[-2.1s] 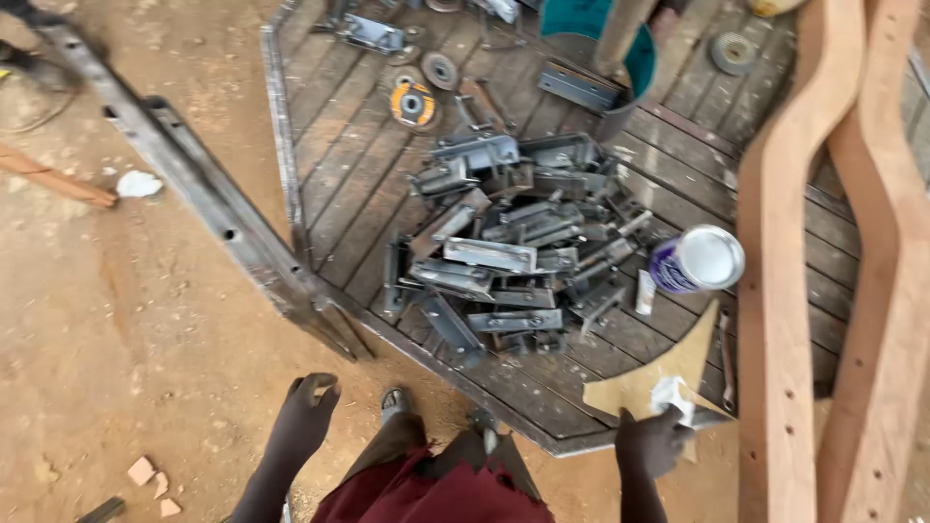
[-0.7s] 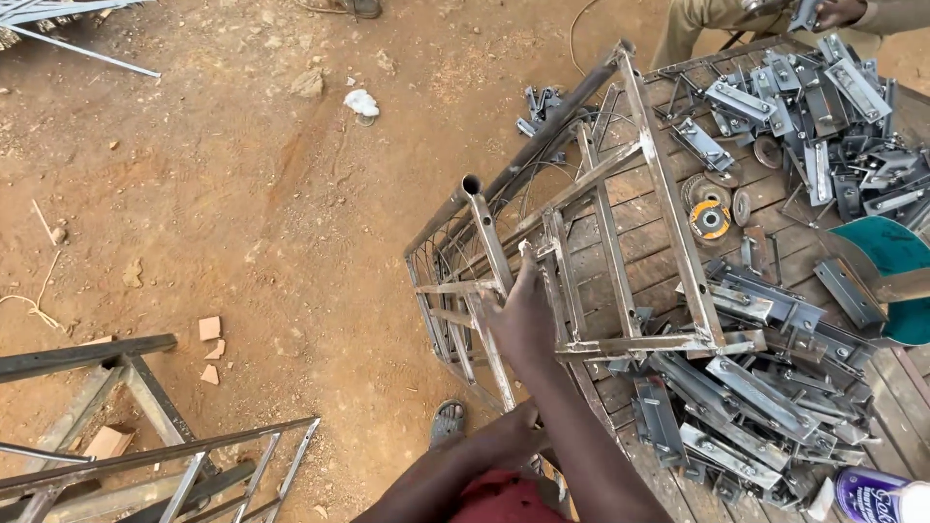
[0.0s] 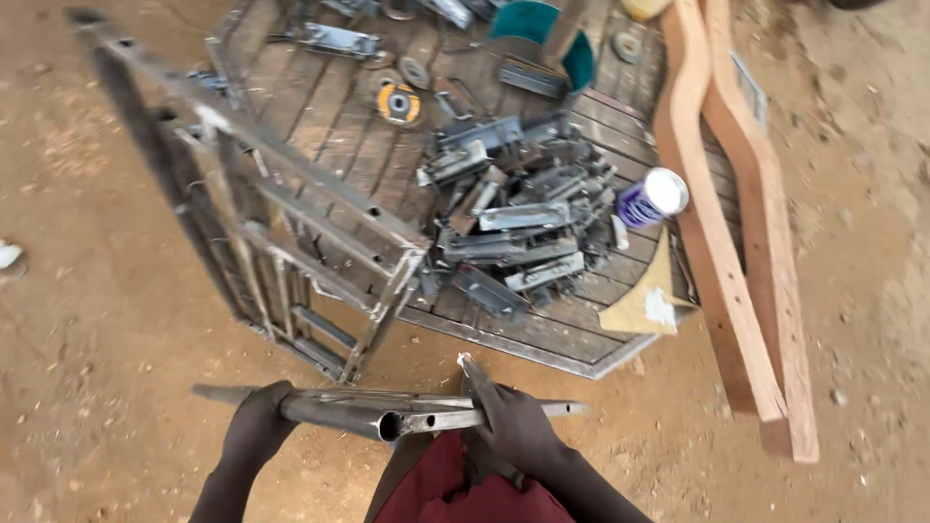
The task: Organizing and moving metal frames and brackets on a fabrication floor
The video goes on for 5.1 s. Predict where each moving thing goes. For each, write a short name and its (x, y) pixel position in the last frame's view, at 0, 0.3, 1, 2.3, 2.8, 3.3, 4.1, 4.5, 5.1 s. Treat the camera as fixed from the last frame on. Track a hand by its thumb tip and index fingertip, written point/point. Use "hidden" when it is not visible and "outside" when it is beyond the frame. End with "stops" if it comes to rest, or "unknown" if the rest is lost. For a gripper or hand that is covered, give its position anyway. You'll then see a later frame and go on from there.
welded metal frame with round top tube: (389, 411) (458, 420) (600, 288) (603, 268) (604, 262) (615, 264) (615, 268) (616, 267) (623, 275)
left hand: (298, 415)/(286, 413) (331, 457)/(328, 439) (632, 317)/(587, 266) (647, 232)/(632, 215) (645, 227)/(626, 204) (648, 236)/(636, 214) (642, 233)/(637, 220) (647, 231)/(639, 224) (672, 258)/(645, 233)
right hand: (477, 425)/(468, 359) (554, 400)/(562, 324) (741, 294)/(765, 263) (659, 291)/(638, 263) (659, 289)/(654, 285) (649, 276)/(638, 265) (656, 282)/(642, 268) (653, 283)/(642, 263) (639, 320)/(626, 315)

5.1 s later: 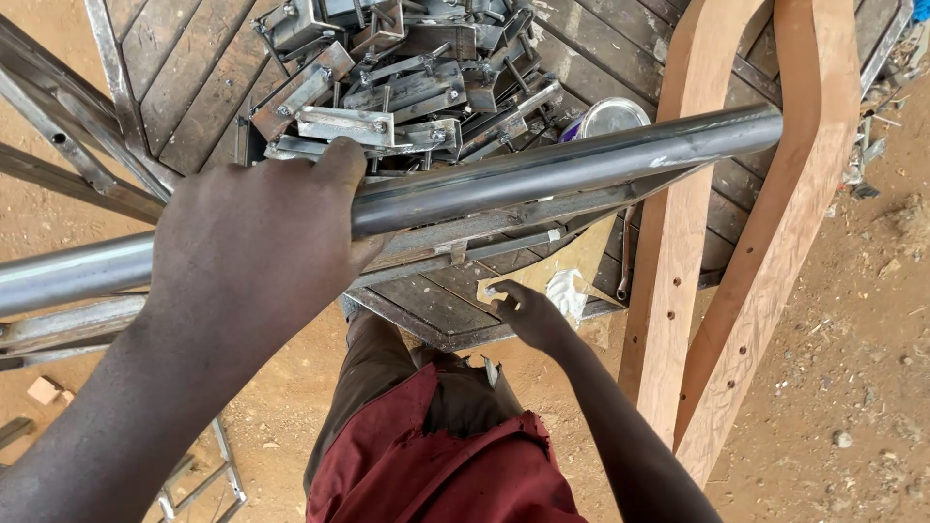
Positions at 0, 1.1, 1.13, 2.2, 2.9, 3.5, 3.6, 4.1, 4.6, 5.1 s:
welded metal frame with round top tube: (378, 250) (553, 263) (558, 268) (474, 302) (442, 257) (429, 266) (428, 265) (430, 263) (424, 261) (428, 254)
left hand: (387, 248)/(324, 196) (546, 242)/(502, 199) (548, 245)/(503, 201) (373, 363)/(355, 301) (431, 258)/(391, 214) (432, 255)/(390, 210) (440, 252)/(394, 216) (439, 261)/(384, 211) (440, 249)/(389, 205) (434, 231)/(381, 192)
right hand: (492, 305)/(494, 292) (555, 333)/(558, 312) (554, 333)/(557, 311) (576, 322)/(581, 310) (483, 323)/(475, 279) (450, 301)/(454, 257) (454, 303)/(452, 259) (466, 268)/(474, 270) (457, 269)/(449, 265) (456, 303)/(453, 266)

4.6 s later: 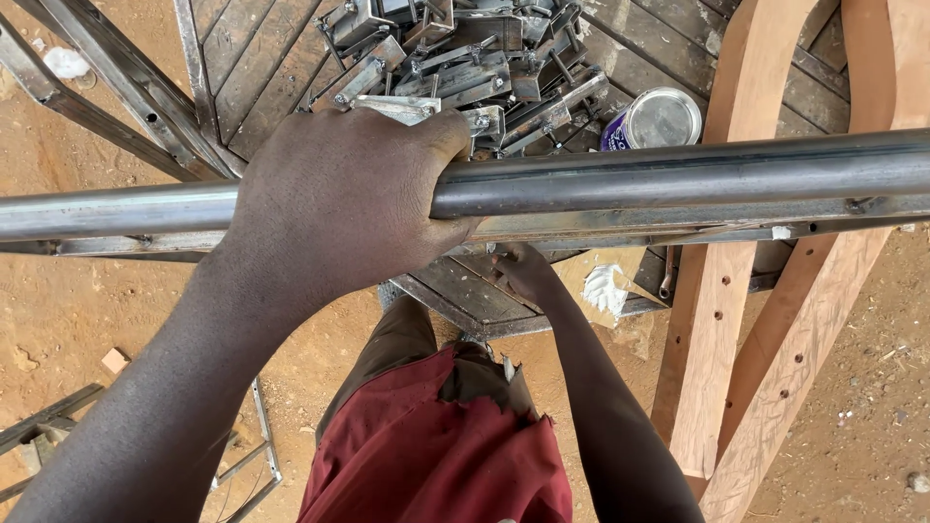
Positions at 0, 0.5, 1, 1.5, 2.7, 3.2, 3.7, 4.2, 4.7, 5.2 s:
welded metal frame with round top tube: (465, 221) (469, 215) (464, 219) (461, 220) (463, 202) (460, 202) (459, 204) (470, 202) (559, 205) (555, 218)
left hand: (482, 209)/(435, 167) (476, 192)/(428, 155) (474, 212)/(432, 153) (466, 207)/(427, 153) (465, 182)/(422, 130) (465, 184)/(432, 116) (453, 175)/(422, 125) (471, 170)/(429, 121) (484, 156)/(442, 124) (482, 162)/(441, 138)
right hand: (494, 258)/(486, 255) (492, 291)/(491, 255) (499, 278)/(510, 241) (519, 311)/(518, 276) (646, 294)/(646, 238) (625, 281)/(625, 232) (660, 293)/(647, 238) (610, 293)/(622, 275) (648, 262)/(716, 234) (624, 245)/(710, 227)

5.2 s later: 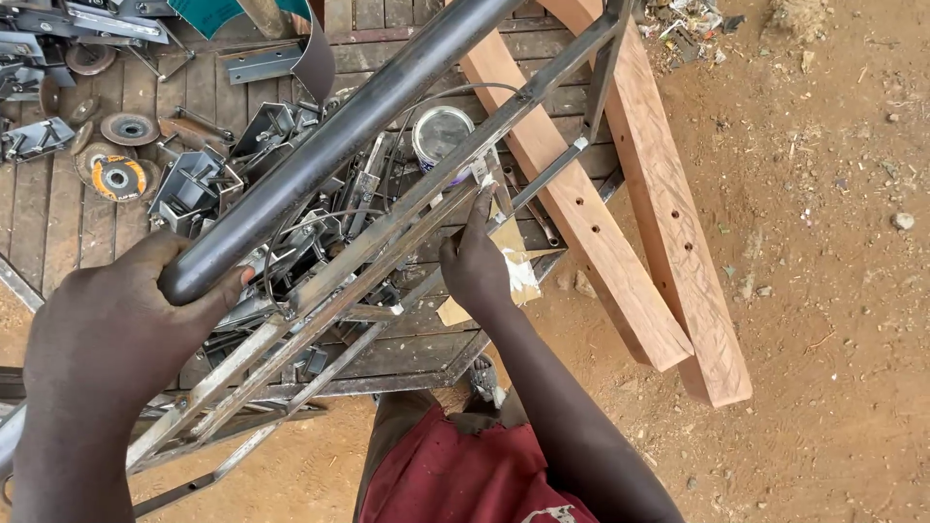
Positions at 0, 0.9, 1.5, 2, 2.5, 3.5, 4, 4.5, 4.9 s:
left hand: (239, 276)/(204, 280) (249, 295)/(211, 271) (252, 299)/(200, 300) (245, 292)/(199, 302) (254, 297)/(207, 308) (240, 292)/(200, 284) (238, 289)/(202, 276) (241, 284)/(203, 279) (233, 277)/(196, 276)
right hand: (448, 241)/(493, 184) (527, 318)/(538, 278) (512, 312)/(524, 293) (463, 259)/(519, 209) (451, 225)/(498, 171) (449, 218)/(499, 161) (439, 228)/(486, 160) (442, 230)/(494, 175) (421, 222)/(453, 157)

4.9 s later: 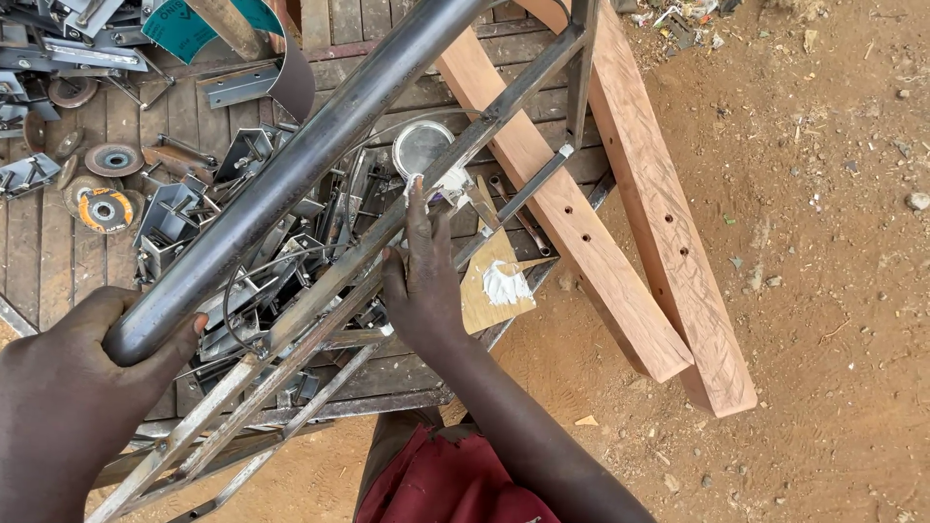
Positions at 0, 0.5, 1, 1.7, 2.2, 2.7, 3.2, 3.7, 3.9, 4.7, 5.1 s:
welded metal frame with round top tube: (320, 293) (322, 303) (321, 305) (328, 311) (317, 308) (287, 328) (337, 311) (369, 246) (354, 275) (235, 351) (371, 193)
left hand: (195, 324)/(159, 323) (197, 337)/(160, 330) (203, 334)/(167, 344) (209, 347)/(175, 344) (202, 339)/(168, 331) (207, 344)/(165, 339) (261, 348)/(201, 373) (336, 194)/(269, 209) (294, 246)/(269, 217) (65, 494)/(81, 406) (285, 211)/(234, 164)
right hand: (392, 252)/(419, 184) (422, 262)/(474, 197) (430, 256)/(466, 186) (440, 263)/(472, 197) (505, 333)/(516, 286) (502, 325)/(508, 304) (533, 327)/(555, 301) (544, 354)/(555, 336) (521, 360)/(529, 337) (401, 399)/(430, 362) (587, 164)/(640, 127)

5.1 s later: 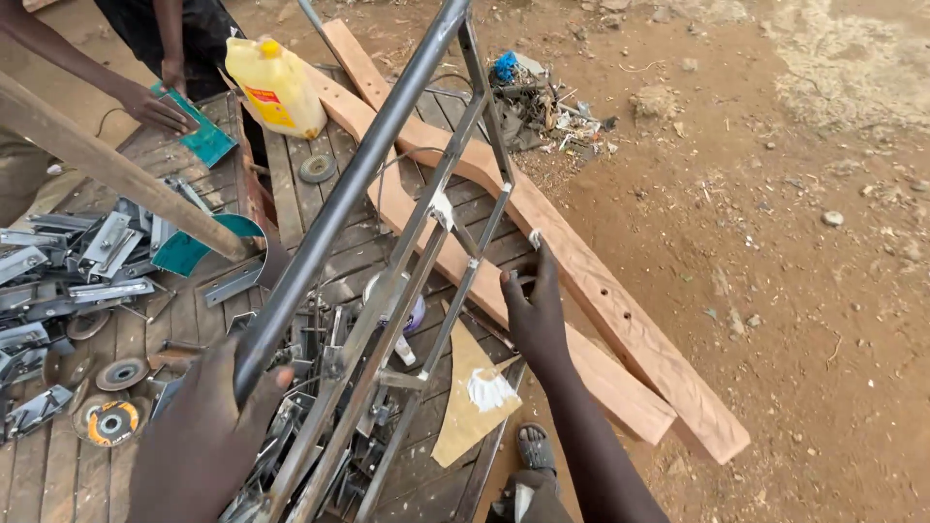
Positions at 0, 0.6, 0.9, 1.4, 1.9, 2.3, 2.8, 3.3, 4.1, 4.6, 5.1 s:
welded metal frame with round top tube: (349, 341) (417, 271) (419, 257) (430, 252) (427, 251) (429, 243) (429, 232) (427, 235) (424, 228) (335, 333) outside
left hand: (285, 371)/(242, 349) (460, 90)/(422, 86) (449, 92)/(420, 99) (462, 108)/(431, 110) (452, 106)/(421, 115) (449, 106)/(414, 109) (445, 101)/(406, 63) (443, 105)/(409, 110) (435, 98)/(410, 104) (273, 382)/(266, 357) outside/(132, 520)
right hand: (506, 275)/(536, 240) (475, 109)/(520, 51) (471, 115)/(497, 43) (481, 84)/(499, 35) (477, 75)/(499, 53) (468, 71)/(503, 15) (467, 95)/(494, 45) (468, 73)/(494, 16) (487, 71)/(507, 23) (497, 196)/(501, 147) (485, 420)/(480, 435)

